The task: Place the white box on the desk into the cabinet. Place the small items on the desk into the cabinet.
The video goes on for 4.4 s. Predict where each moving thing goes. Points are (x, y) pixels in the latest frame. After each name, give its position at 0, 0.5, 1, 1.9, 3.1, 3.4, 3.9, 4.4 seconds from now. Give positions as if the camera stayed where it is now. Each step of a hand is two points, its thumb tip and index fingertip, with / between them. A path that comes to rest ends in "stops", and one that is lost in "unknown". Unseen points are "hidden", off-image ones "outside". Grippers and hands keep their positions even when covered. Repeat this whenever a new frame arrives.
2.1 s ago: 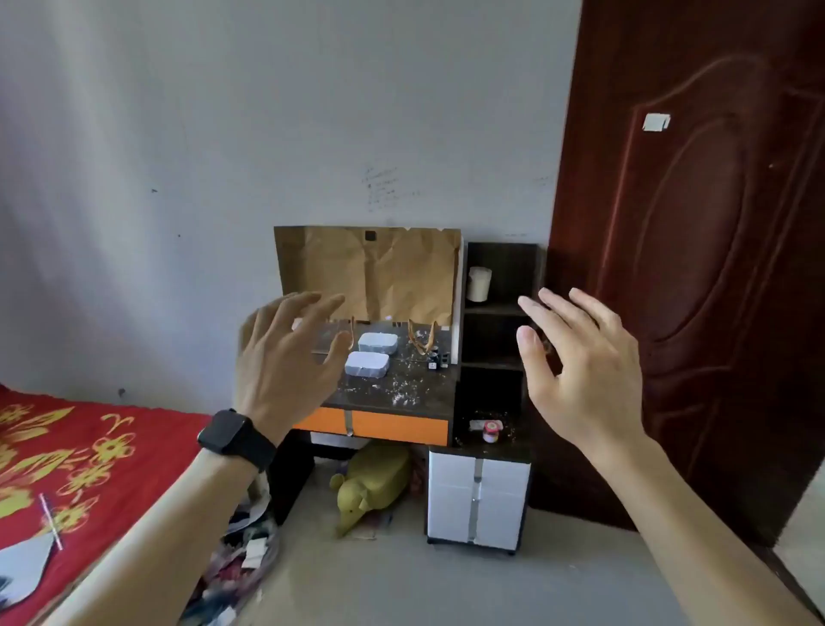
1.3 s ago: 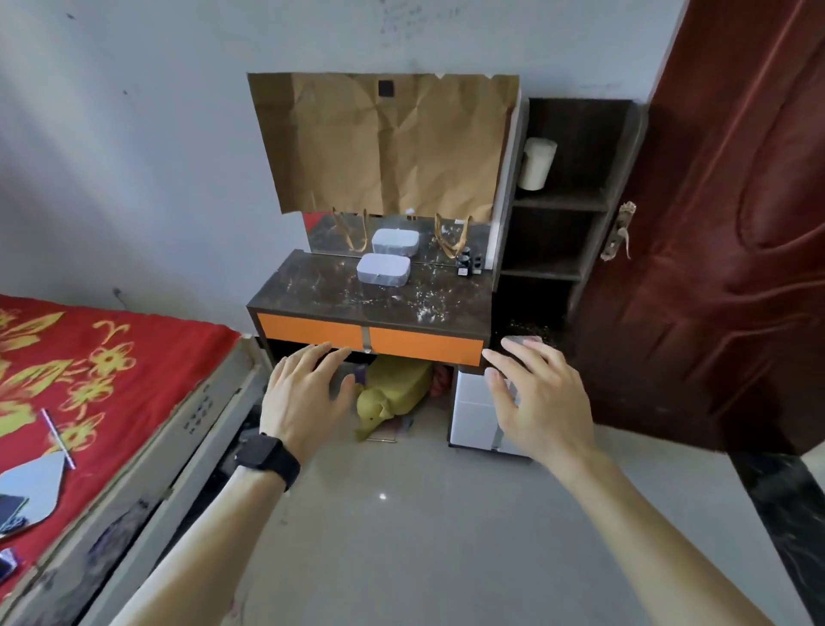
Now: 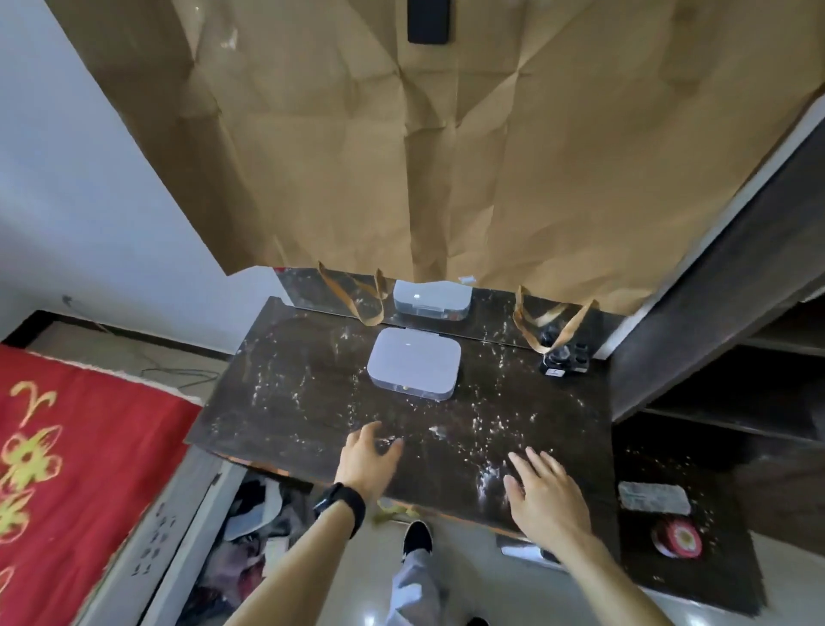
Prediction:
white plastic box: (414, 363) (415, 359) (427, 362) (753, 494) (735, 379) (750, 379) stops
left hand: (401, 439)/(382, 423) (390, 354)/(383, 356) (402, 360)/(385, 362) (693, 500)/(666, 476) (745, 379)/(763, 307) (716, 487)/(720, 423) (658, 509)/(649, 468) (630, 501)/(621, 481)
right hand: (510, 472)/(511, 453) (469, 382)/(472, 386) (462, 382)/(466, 382) (789, 541)/(761, 532) (757, 395)/(746, 414) (777, 487)/(770, 486) (677, 552)/(702, 518) (673, 549)/(683, 522)

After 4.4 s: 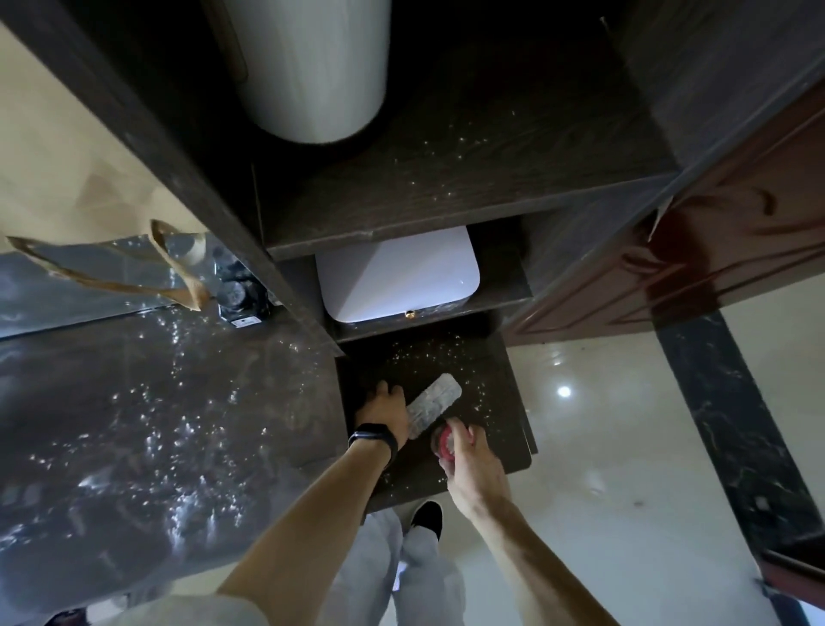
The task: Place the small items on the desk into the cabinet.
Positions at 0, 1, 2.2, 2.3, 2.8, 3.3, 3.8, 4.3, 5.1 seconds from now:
flat clear plastic case: (432, 403) (425, 407) (351, 302) (348, 297) (350, 283) stops
small jar with pink lid: (446, 443) (516, 398) (436, 282) (431, 278) (412, 270) (399, 265) stops
black ink bottle: (240, 301) (240, 301) (240, 301) (240, 301) (240, 301) (240, 301) (240, 301) (240, 304) (104, 458)
left hand: (401, 417)/(394, 396) (422, 415)/(425, 436) (380, 375)/(375, 357) (378, 364)/(378, 348) (345, 327)/(366, 316) (352, 330)/(369, 321) (297, 428)/(263, 409) (248, 305)/(212, 323) (107, 457)/(89, 470)
right hand: (439, 457)/(449, 420) (511, 418)/(505, 359) (421, 316)/(455, 244) (427, 316)/(456, 242) (404, 302)/(425, 263) (408, 312)/(423, 257) (334, 445)/(326, 406) (296, 450)/(303, 383) (240, 313)/(300, 294)

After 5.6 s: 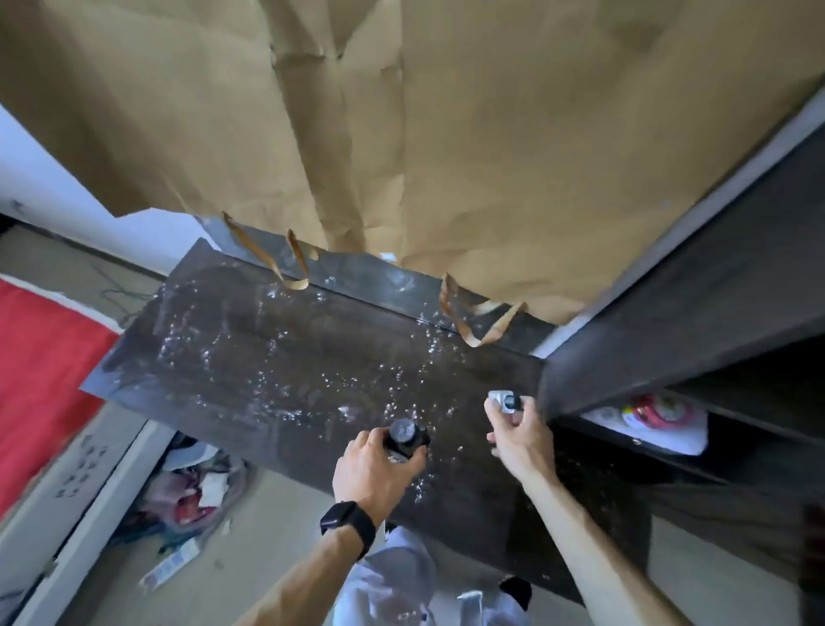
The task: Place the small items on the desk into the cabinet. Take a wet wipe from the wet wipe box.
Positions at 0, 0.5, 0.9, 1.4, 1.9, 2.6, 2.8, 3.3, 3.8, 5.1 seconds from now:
black ink bottle: (405, 438) (701, 507) (729, 471) (728, 462) (751, 446) (742, 431) (742, 431) (742, 431) hidden hidden
small clear bottle with black cap: (504, 403) outside outside outside outside (746, 465) (742, 467) (750, 463) (760, 449) outside
left hand: (425, 446)/(399, 443) (740, 532)/(689, 512) (776, 486)/(726, 484) (744, 492)/(726, 487) (758, 461)/(776, 458) (741, 489)/(773, 429) (736, 457)/(759, 383) (726, 445)/(744, 373) (726, 443)/(744, 374) outside
right hand: (488, 401)/(500, 407) outside outside outside outside (722, 457)/(746, 471) (714, 467)/(745, 478) (700, 512)/(732, 461) (701, 503)/(734, 447) unknown

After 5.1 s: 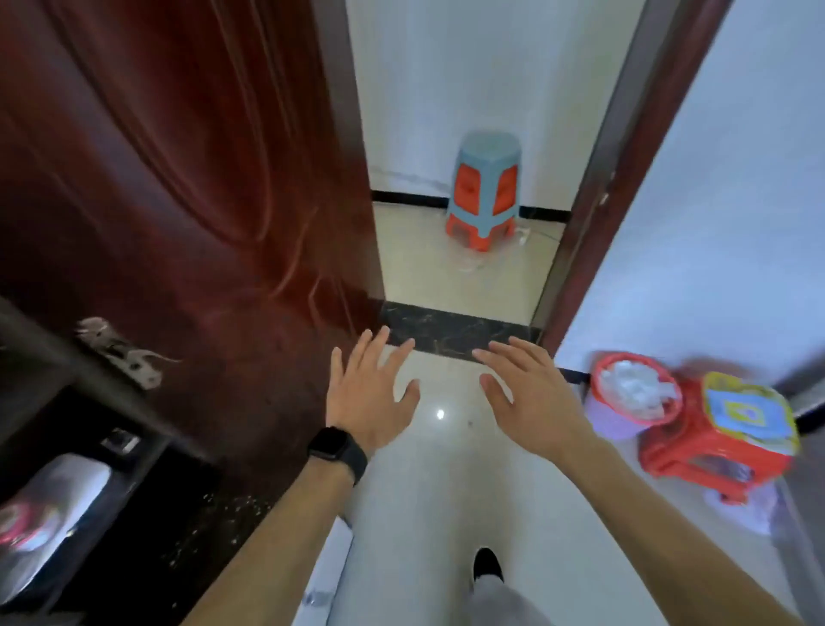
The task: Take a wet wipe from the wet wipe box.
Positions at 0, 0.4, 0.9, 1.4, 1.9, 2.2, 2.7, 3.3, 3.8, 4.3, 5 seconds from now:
left hand: (415, 374)/(410, 332) (684, 369)/(681, 341) (796, 381)/(782, 372) (767, 384)/(758, 381) (740, 427)/(739, 417) (740, 390)/(742, 386) (722, 407)/(724, 401) (729, 408)/(726, 400) stops
right hand: (487, 374)/(479, 353) (798, 410)/(781, 395) outside (809, 420)/(800, 414) (760, 448)/(752, 443) (750, 449)/(752, 440) (747, 411)/(752, 417) (742, 411)/(741, 411) (741, 414)/(746, 422) (747, 411)/(751, 418) (748, 413)/(752, 416)

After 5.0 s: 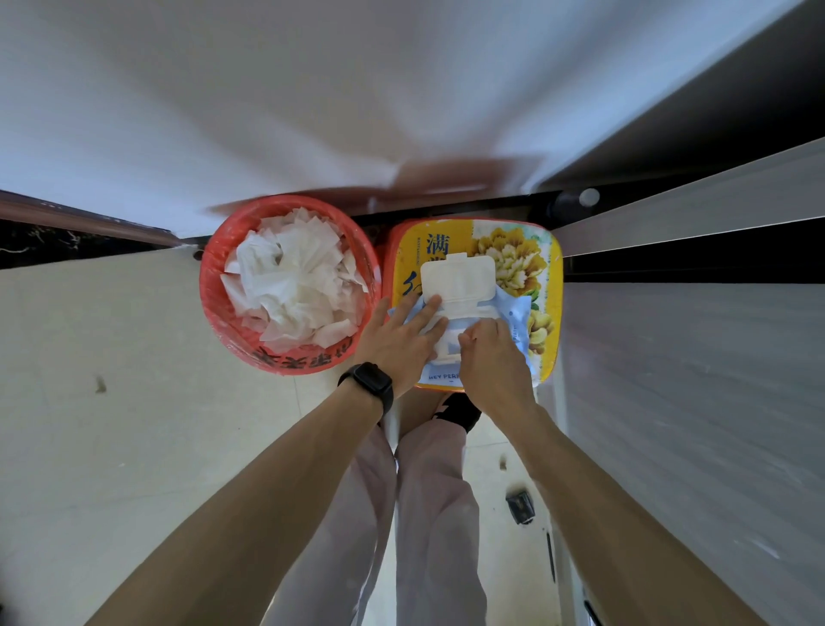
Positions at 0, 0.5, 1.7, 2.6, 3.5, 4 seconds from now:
blue wet wipe pack with flip lid: (467, 336) (464, 336) (464, 332) (468, 331) (495, 405) (495, 405)
white wet wipe: hidden (469, 335) (607, 414) (641, 412) hidden hidden
left hand: (434, 347)/(443, 310) (434, 346)/(444, 308) (474, 394)/(485, 332) (452, 395)/(474, 343) unknown
right hand: (468, 335)/(476, 336) (470, 339)/(469, 354) (648, 432)/(651, 442) (686, 431)/(688, 437) unknown

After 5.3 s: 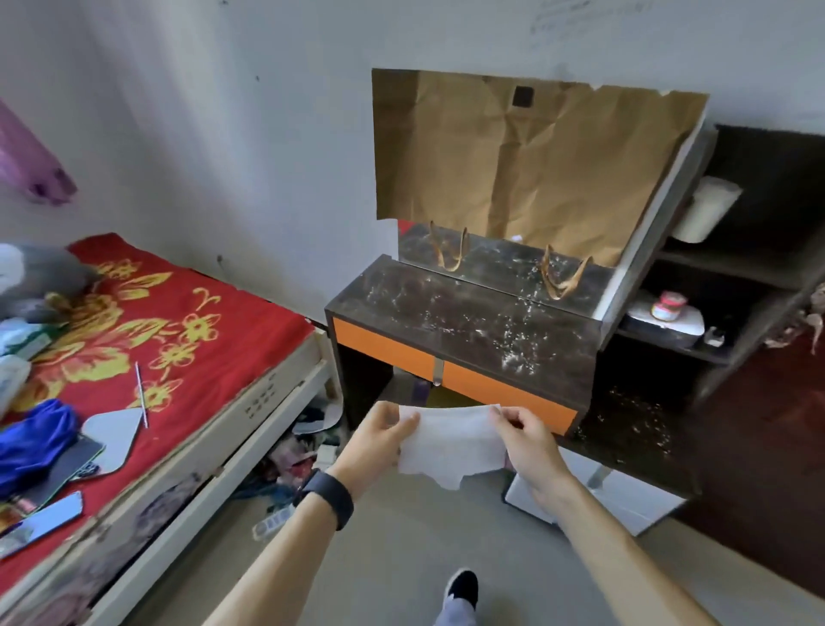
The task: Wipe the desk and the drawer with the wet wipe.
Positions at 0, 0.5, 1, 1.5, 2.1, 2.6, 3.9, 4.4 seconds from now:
white wet wipe: (450, 443) (401, 338) (354, 295) (330, 287) (335, 289) (342, 279) (381, 250) (398, 261)
left hand: (417, 414)/(412, 419) (382, 338)/(385, 339) (337, 304)/(340, 310) (326, 308)/(318, 296) (323, 326)/(324, 308) (329, 311)/(325, 308) (351, 291)/(346, 281) (352, 289)/(346, 279)
right hand: (489, 406)/(486, 419) (414, 333)/(415, 336) (365, 278)/(366, 278) (330, 288)/(335, 279) (330, 299)/(334, 288) (337, 288)/(341, 278) (365, 256)/(384, 252) (378, 266)/(398, 263)

